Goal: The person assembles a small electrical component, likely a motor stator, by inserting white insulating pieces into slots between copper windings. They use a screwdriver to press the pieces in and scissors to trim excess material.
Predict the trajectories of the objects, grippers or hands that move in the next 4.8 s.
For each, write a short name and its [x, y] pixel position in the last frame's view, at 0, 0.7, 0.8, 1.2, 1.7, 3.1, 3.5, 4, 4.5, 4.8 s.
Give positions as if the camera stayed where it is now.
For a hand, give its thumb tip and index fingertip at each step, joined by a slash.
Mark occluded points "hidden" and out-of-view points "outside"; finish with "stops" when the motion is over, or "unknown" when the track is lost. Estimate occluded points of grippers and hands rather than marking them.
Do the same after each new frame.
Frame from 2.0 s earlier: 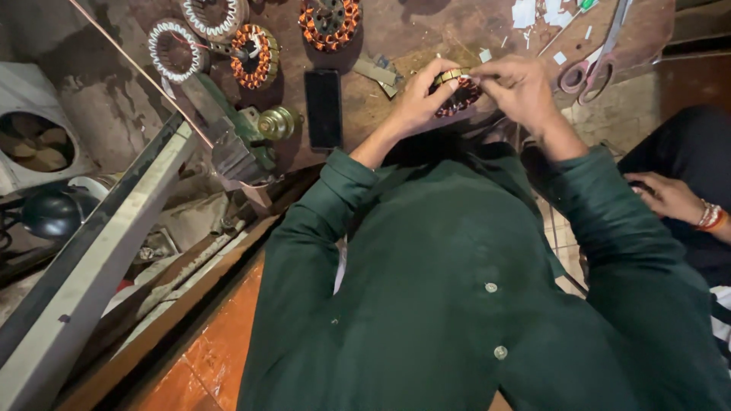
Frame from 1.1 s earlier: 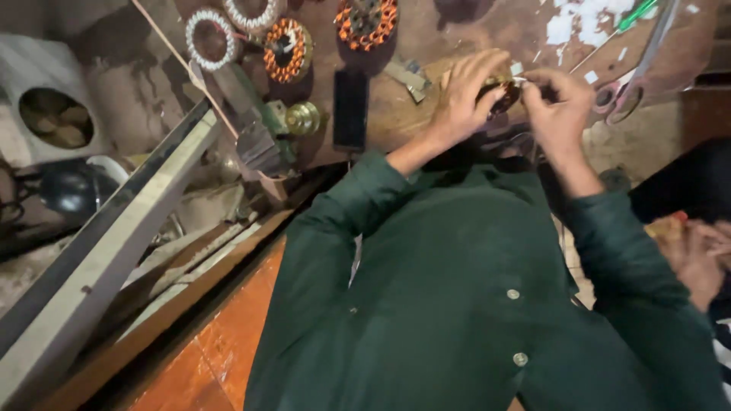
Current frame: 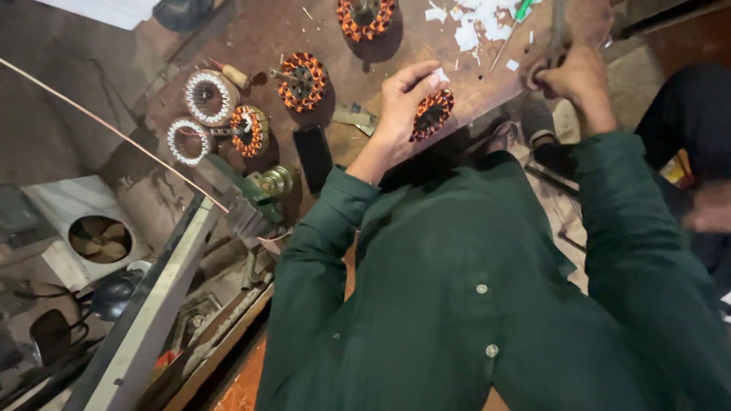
copper-wound stator with shaft: [431, 114] [429, 116] [429, 117] [429, 114] [426, 119] [420, 125] [423, 123] [424, 120] [427, 122] [415, 119]
pink-handled scissors: [556, 48] [452, 105] [452, 106] [461, 120] [451, 107] [554, 50] stops
small white insulating piece: [441, 75] [443, 80] [444, 79] [439, 81] [441, 82] [436, 100] [438, 104] [439, 100] [436, 107] [431, 105]
left hand: [437, 77]/[438, 65] [436, 82]/[437, 72] [436, 82]/[438, 72] [431, 84]/[434, 70] [433, 88]/[435, 77] [428, 103]/[429, 93] [433, 105]/[435, 96] [435, 99]/[425, 68] [432, 107]/[417, 83] [421, 115]/[408, 93]
right hand: [524, 68]/[552, 47] [439, 156]/[454, 90] [441, 156]/[455, 91] [445, 154]/[461, 94] [444, 154]/[453, 91] [445, 101]/[440, 95] [446, 103]/[442, 100] [450, 104]/[445, 98] [452, 111]/[442, 101] [446, 109]/[441, 102]

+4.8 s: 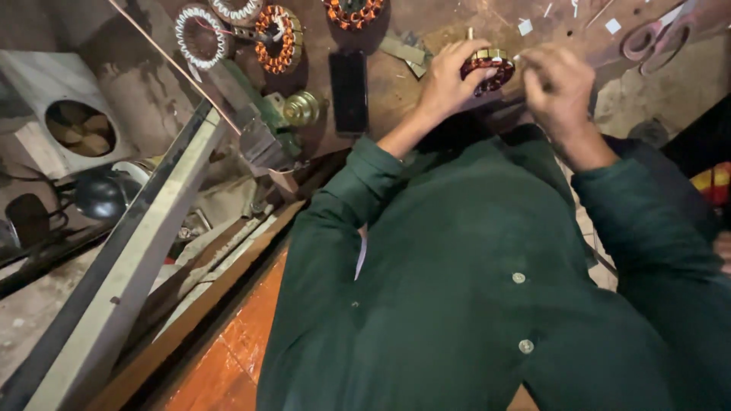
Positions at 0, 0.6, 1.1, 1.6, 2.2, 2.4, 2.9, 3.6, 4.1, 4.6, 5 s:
copper-wound stator with shaft: [488, 71] [480, 68] [485, 66] [492, 66] [492, 69] [490, 67] [490, 70] [516, 59] [498, 52] stops
green-handled screwdriver: [605, 6] [605, 6] [605, 6] [605, 6] [605, 6] [605, 6] [605, 6] outside [594, 11] [568, 8] [553, 14]
small white insulating piece: [516, 58] [493, 60] [497, 52] [499, 51] [504, 47] [503, 52] [513, 50] hidden hidden hidden hidden
left hand: [496, 68]/[490, 36] [488, 67]/[492, 37] [491, 59]/[492, 40] [496, 56]/[496, 38] [501, 56]/[503, 42] [500, 58]/[501, 46] [499, 55]/[500, 40] [517, 62]/[514, 28] [505, 59]/[504, 27] [512, 55]/[518, 23] [510, 55]/[520, 24]
right hand: [532, 68]/[530, 57] [504, 67]/[500, 61] [517, 63]/[509, 55] [520, 63]/[510, 53] [518, 52]/[514, 41] [510, 65]/[513, 48] [522, 55]/[528, 43] outside [555, 16]/[564, 11] [530, 26]/[543, 19] [526, 31]/[548, 20]

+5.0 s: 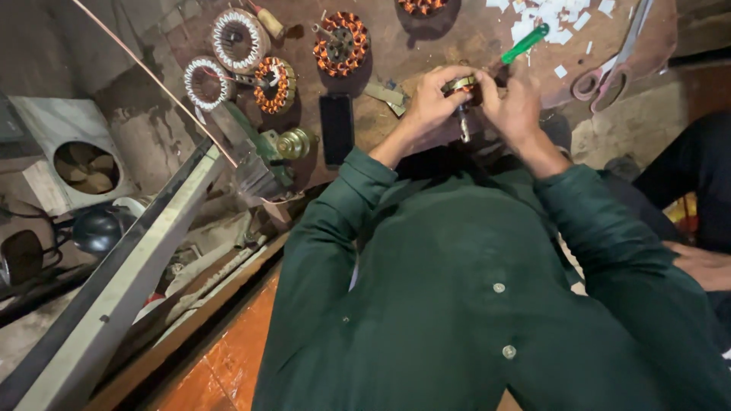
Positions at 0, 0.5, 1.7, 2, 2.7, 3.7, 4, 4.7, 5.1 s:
copper-wound stator with shaft: [461, 89] [462, 89] [443, 100] [443, 102] [450, 98] [455, 96] [456, 97] [456, 118] [457, 117]
green-handled screwdriver: [504, 60] [545, 58] [553, 38] [537, 49] stops
small white insulating piece: [487, 71] [487, 71] [487, 71] [485, 74] [462, 96] [465, 92] [467, 96] [462, 107] [459, 113]
left hand: [470, 95]/[476, 69] [467, 93]/[474, 67] [444, 105]/[444, 82] [432, 89]/[442, 77] [453, 97]/[459, 78] [460, 95]/[460, 78] [461, 99]/[463, 79] [455, 128]/[451, 108] [456, 124]/[452, 104]
right hand: [482, 75]/[500, 66] [504, 65]/[521, 64] [534, 47]/[544, 40] [485, 66]/[496, 58] [474, 108]/[467, 99] [474, 106]/[465, 95] [475, 101]/[470, 90] [469, 124]/[470, 104] [468, 120]/[470, 99]

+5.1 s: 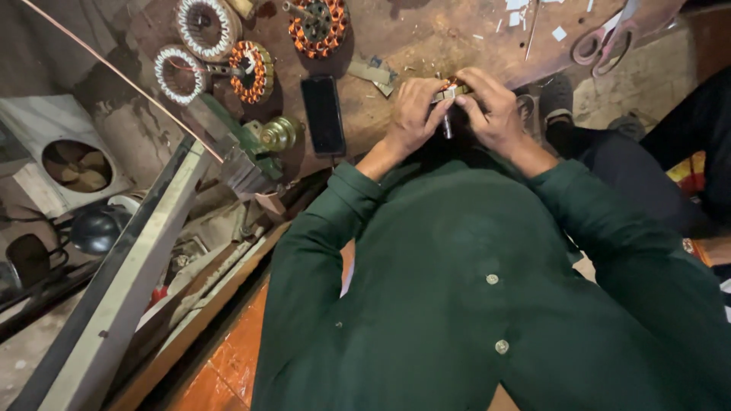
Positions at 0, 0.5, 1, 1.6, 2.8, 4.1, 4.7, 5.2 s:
copper-wound stator with shaft: [450, 95] [447, 76] [451, 73] [450, 74] [449, 70] [456, 79] [456, 79] [463, 78]
green-handled screwdriver: [535, 19] [548, 6] [520, 33] [498, 58] [504, 41] [454, 22] stops
small white insulating piece: [452, 88] hidden hidden hidden hidden [476, 65] [469, 77] hidden
left hand: [449, 102]/[444, 81] [448, 85]/[444, 61] [457, 77]/[456, 50] [455, 75]/[459, 49] [451, 70]/[457, 43] [473, 65]/[472, 55] [465, 76]/[464, 71] [462, 74]/[461, 71]
right hand: [462, 97]/[463, 74] [530, 15]/[545, 9] [479, 45]/[489, 31] [467, 63]/[471, 58] [482, 56]/[483, 45] [482, 70]/[484, 55] [471, 70]/[469, 64] [472, 72]/[465, 65]

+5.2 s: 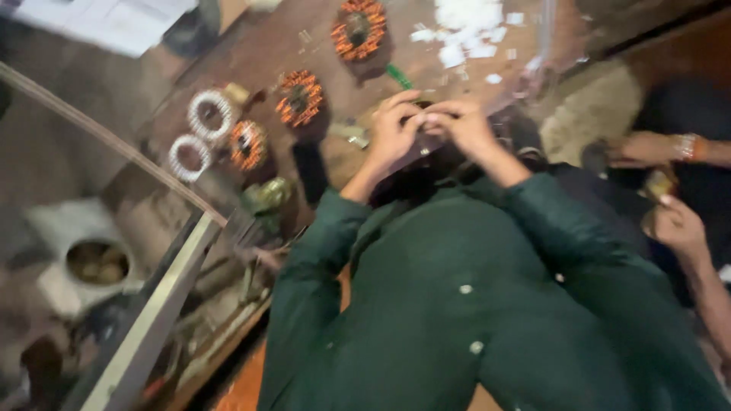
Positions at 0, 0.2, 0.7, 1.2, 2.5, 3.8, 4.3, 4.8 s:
copper-wound stator with shaft: [421, 120] [415, 129] [420, 109] [419, 102] [410, 112] [411, 106] [410, 107] [414, 115]
left hand: [420, 117]/[419, 115] [420, 112]/[417, 110] [420, 100]/[420, 96] [422, 92]/[423, 88] [413, 117]/[416, 92] [413, 106]/[413, 94] [415, 108]/[413, 95] [412, 124]/[410, 105]
right hand: [426, 113]/[421, 109] [425, 104]/[418, 101] [425, 90]/[421, 88] [430, 94]/[424, 81] [429, 114]/[425, 108] [431, 105]/[428, 98] [428, 108]/[421, 100] [425, 119]/[427, 94]

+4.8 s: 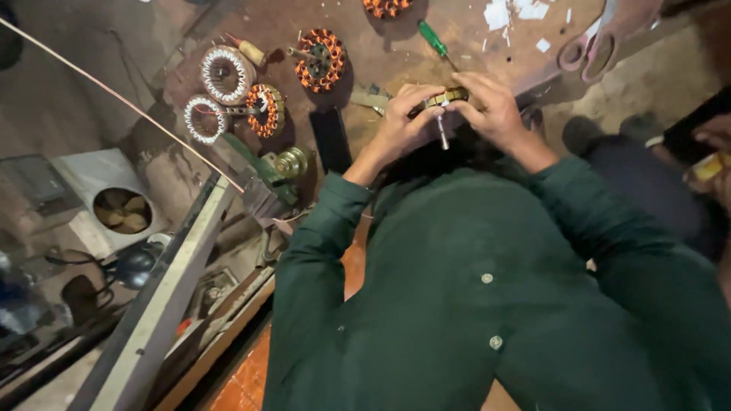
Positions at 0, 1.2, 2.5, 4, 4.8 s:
copper-wound stator with shaft: [442, 100] [446, 108] [416, 109] [423, 130] [431, 98]
green-handled screwdriver: [443, 54] [443, 54] [437, 59] [499, 15] [472, 41]
left hand: [439, 111]/[438, 89] [443, 118]/[440, 98] [434, 103]/[427, 83] [416, 139]/[416, 114] [432, 96]/[429, 76]
right hand: [453, 106]/[458, 78] [459, 113]/[457, 90] [431, 102]/[432, 94] [464, 51]/[464, 46] [441, 74]/[446, 64]

